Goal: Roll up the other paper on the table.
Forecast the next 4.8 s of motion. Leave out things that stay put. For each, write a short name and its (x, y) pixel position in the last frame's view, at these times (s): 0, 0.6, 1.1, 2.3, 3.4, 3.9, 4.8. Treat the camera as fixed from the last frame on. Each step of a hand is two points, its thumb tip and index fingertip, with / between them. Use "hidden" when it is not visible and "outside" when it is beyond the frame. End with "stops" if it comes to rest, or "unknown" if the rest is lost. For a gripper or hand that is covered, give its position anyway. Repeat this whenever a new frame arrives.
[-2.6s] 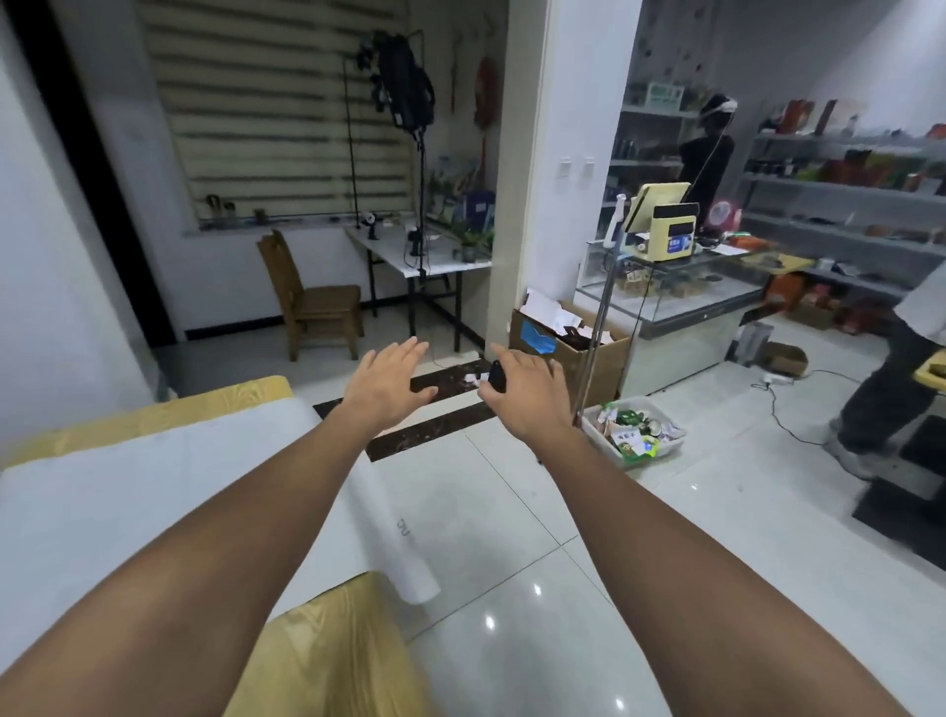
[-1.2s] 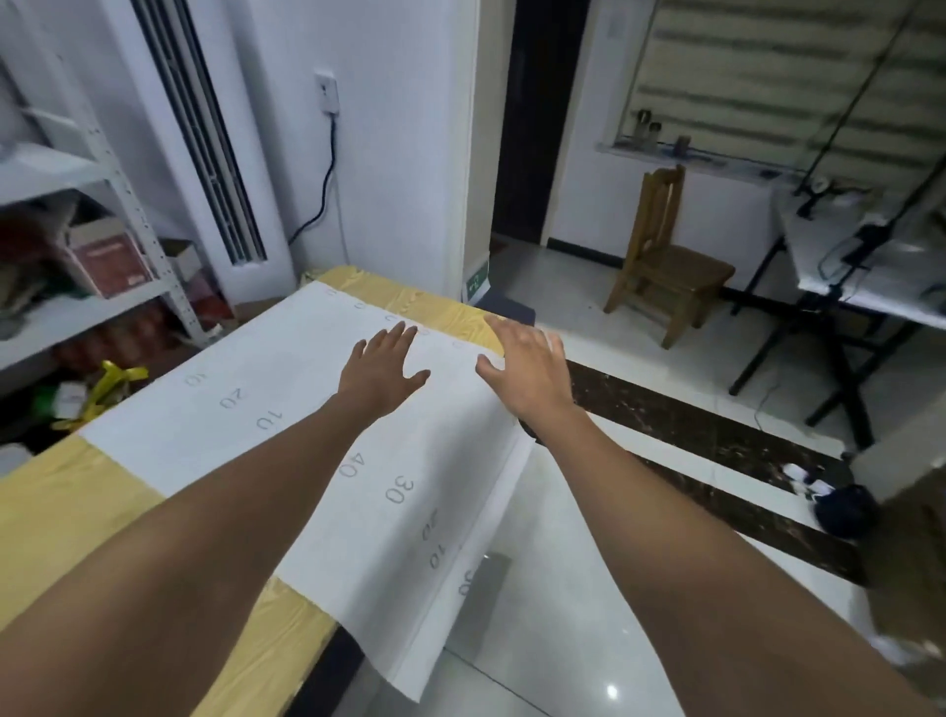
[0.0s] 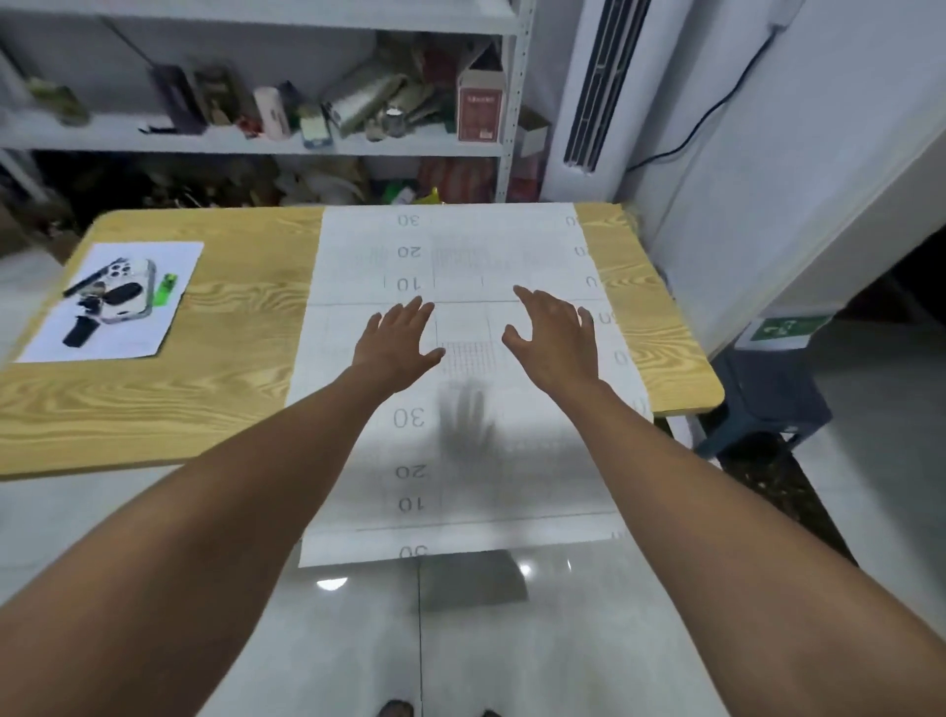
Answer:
large white grid-printed paper sheet: (466, 362) (466, 362) (463, 351) (462, 325) (462, 312) (451, 305) (453, 307)
left hand: (440, 344)/(426, 295) (439, 388)/(426, 350) (431, 372)/(418, 338) (431, 366)/(422, 337) (444, 429)/(450, 416) (418, 395)/(409, 405) (397, 443)/(428, 402)
right hand: (511, 323)/(522, 284) (500, 366)/(507, 337) (496, 384)/(500, 359) (476, 375)/(479, 352) (481, 384)/(487, 364) (481, 411)/(484, 398) (482, 395)/(480, 392)

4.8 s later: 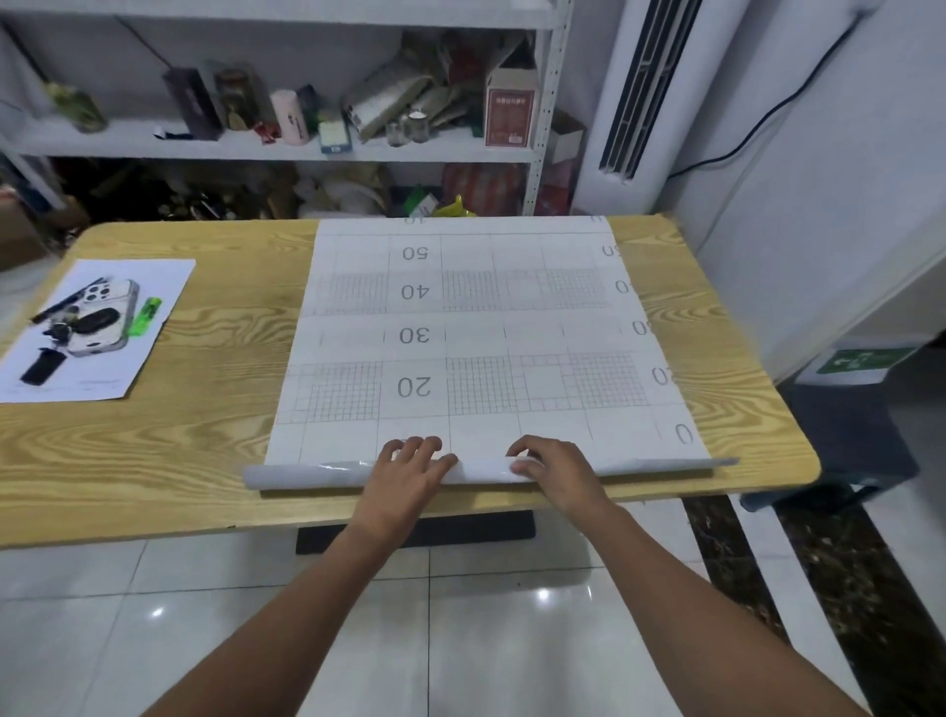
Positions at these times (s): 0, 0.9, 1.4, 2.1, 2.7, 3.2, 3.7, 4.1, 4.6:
left hand: (402, 521)/(442, 470) (434, 471)/(451, 464) (434, 473)/(444, 468) (422, 467)/(443, 463) (411, 497)/(439, 461) (433, 502)/(444, 456) (435, 473)/(438, 464) (431, 465)/(434, 464) (434, 452)/(435, 447)
right hand: (511, 465)/(508, 460) (530, 504)/(522, 481) (519, 474)/(501, 442) (529, 515)/(516, 471) (527, 476)/(519, 461) (522, 462)/(525, 464) (521, 468)/(527, 464) (520, 463)/(529, 458) (518, 468)/(522, 434)

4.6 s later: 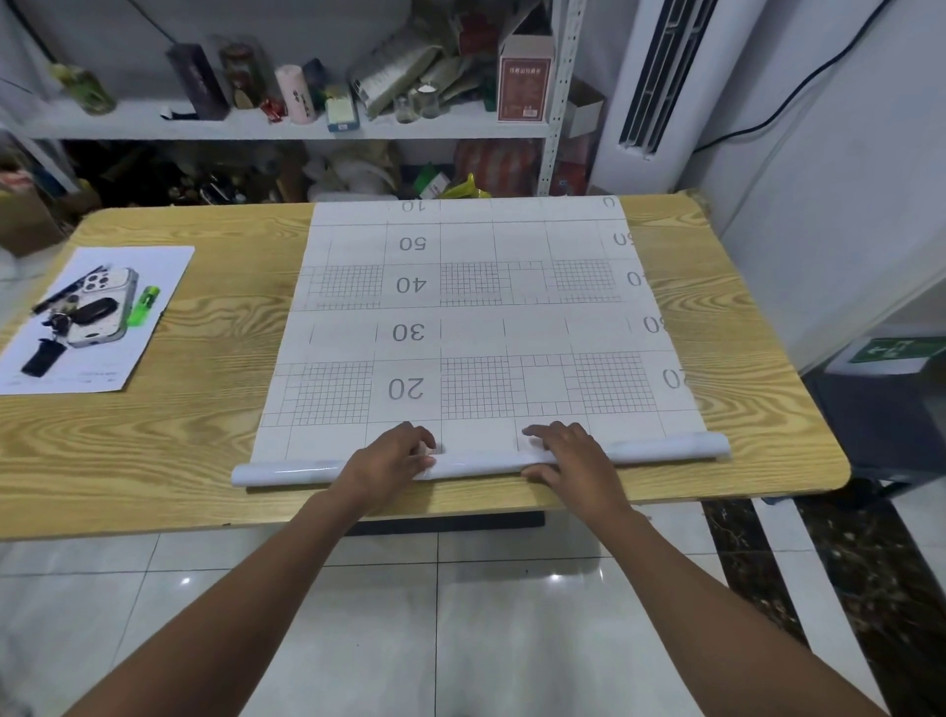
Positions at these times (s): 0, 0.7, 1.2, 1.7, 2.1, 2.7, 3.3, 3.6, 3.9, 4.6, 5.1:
left hand: (433, 452)/(434, 446) (439, 473)/(434, 445) (429, 469)/(428, 461) (424, 456)/(424, 453) (433, 485)/(426, 447) (417, 489)/(428, 450) (418, 473)/(422, 452) (402, 489)/(411, 467) (406, 461)/(413, 437) (410, 470)/(413, 430) (411, 452)/(414, 433)
right hand: (520, 469)/(525, 433) (527, 455)/(536, 445) (532, 455)/(539, 444) (509, 464)/(516, 441) (509, 452)/(513, 442) (509, 459)/(523, 451) (503, 475)/(525, 468) (504, 484)/(521, 450) (501, 476)/(518, 456) (505, 458)/(517, 447) (511, 459)/(528, 448)

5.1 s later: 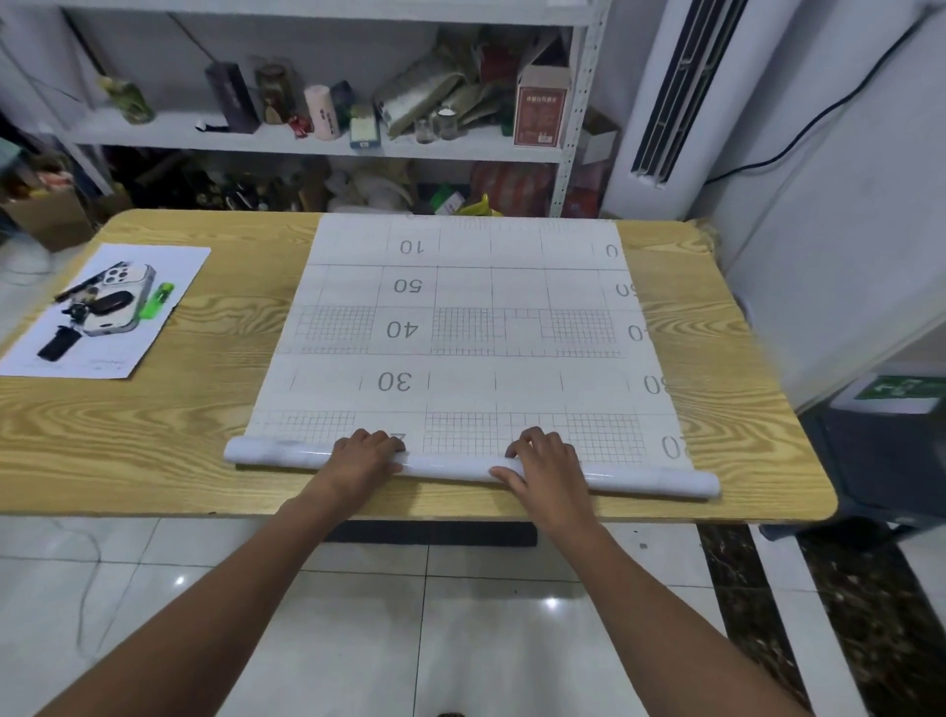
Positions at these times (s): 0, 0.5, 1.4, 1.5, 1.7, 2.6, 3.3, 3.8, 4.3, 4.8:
large white grid-printed paper sheet: (470, 352) (465, 346) (459, 339) stops
left hand: (396, 455)/(402, 437) (379, 484)/(394, 450) (386, 495)/(397, 448) (385, 496)/(394, 443) (386, 482)/(387, 449) (389, 452)/(391, 438) (381, 490)/(385, 456) (393, 446)/(396, 423) (380, 463)/(387, 449) (389, 488)/(390, 441)
right hand: (493, 467)/(512, 459) (491, 475)/(508, 446) (498, 440)/(505, 440) (499, 440)/(508, 433) (495, 450)/(507, 433) (488, 450)/(502, 439) (494, 447)/(509, 464) (491, 463)/(509, 445) (497, 464)/(511, 437) (493, 447)/(506, 433)

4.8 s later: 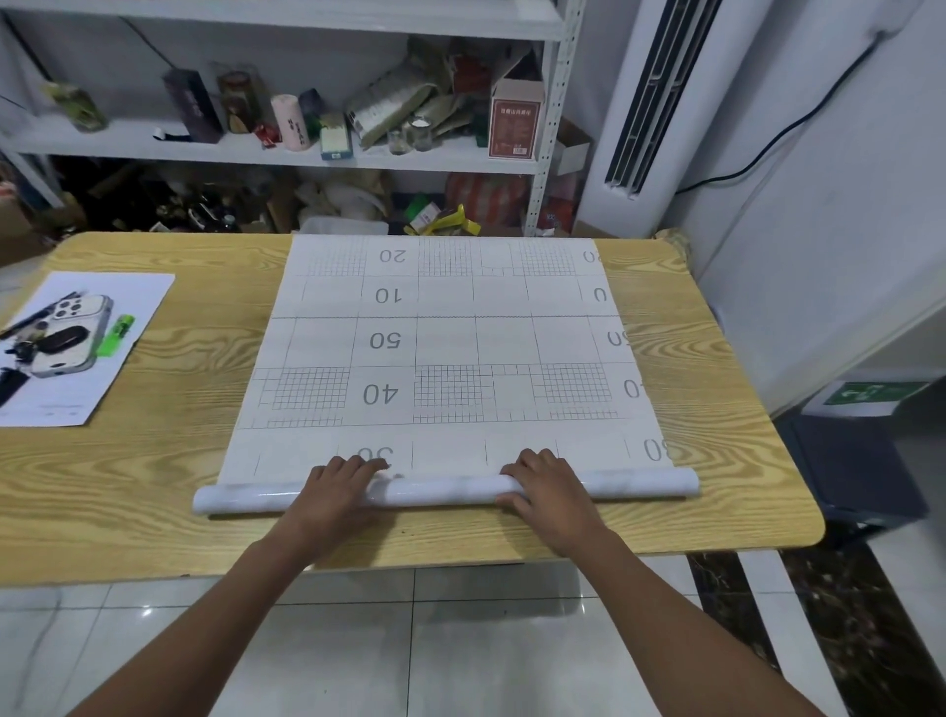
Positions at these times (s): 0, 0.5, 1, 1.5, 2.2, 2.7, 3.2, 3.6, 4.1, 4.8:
left hand: (379, 535)/(378, 484) (373, 506)/(377, 475) (377, 488)/(387, 460) (387, 504)/(385, 474) (395, 519)/(399, 486) (392, 499)/(394, 468) (389, 486)/(392, 469) (386, 527)/(389, 478) (379, 519)/(386, 479) (382, 511)/(390, 484)
right hand: (488, 490)/(499, 470) (498, 494)/(497, 468) (498, 508)/(512, 483) (503, 499)/(513, 470) (509, 497)/(515, 484) (500, 506)/(515, 474) (499, 509)/(511, 467) (500, 505)/(511, 478) (499, 496)/(507, 477) (496, 532)/(512, 495)

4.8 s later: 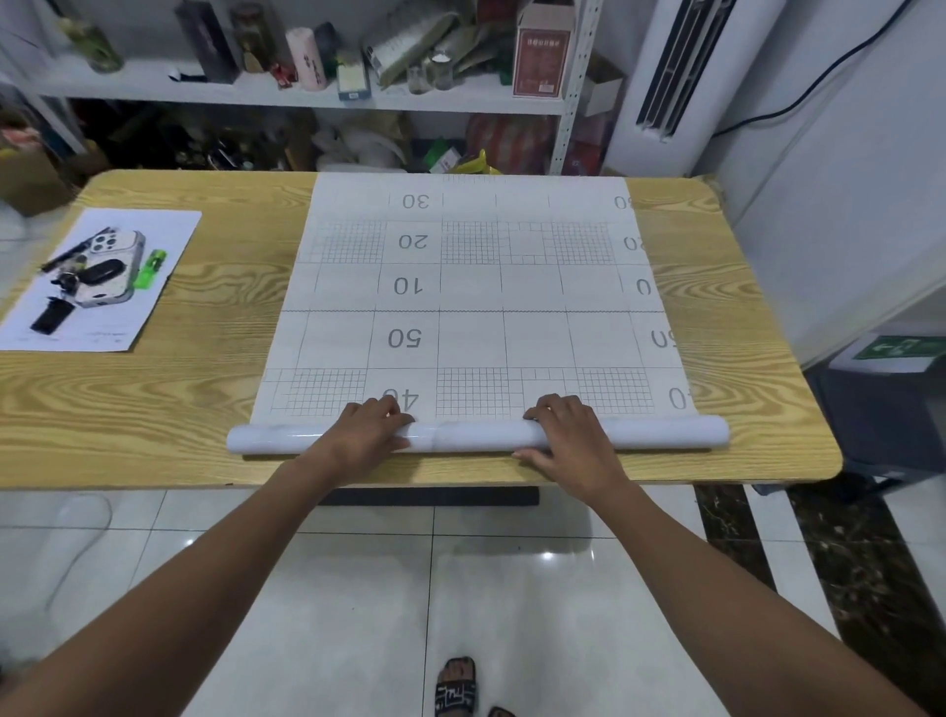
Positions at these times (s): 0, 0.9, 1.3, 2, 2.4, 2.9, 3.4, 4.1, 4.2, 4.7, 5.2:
left hand: (407, 433)/(414, 410) (396, 449)/(417, 409) (413, 450)/(421, 415) (405, 440)/(409, 421) (415, 458)/(414, 413) (396, 466)/(410, 417) (400, 457)/(404, 420) (397, 436)/(401, 405) (394, 438)/(399, 413) (406, 467)/(411, 417) (399, 455)/(408, 417)
right hand: (515, 455)/(531, 423) (519, 438)/(531, 415) (521, 442)/(534, 427) (522, 470)/(533, 437) (523, 463)/(534, 425) (525, 447)/(538, 434) (519, 465)/(536, 432) (524, 465)/(538, 417) (526, 464)/(543, 426) (523, 448)/(540, 428) (529, 443)/(541, 429)

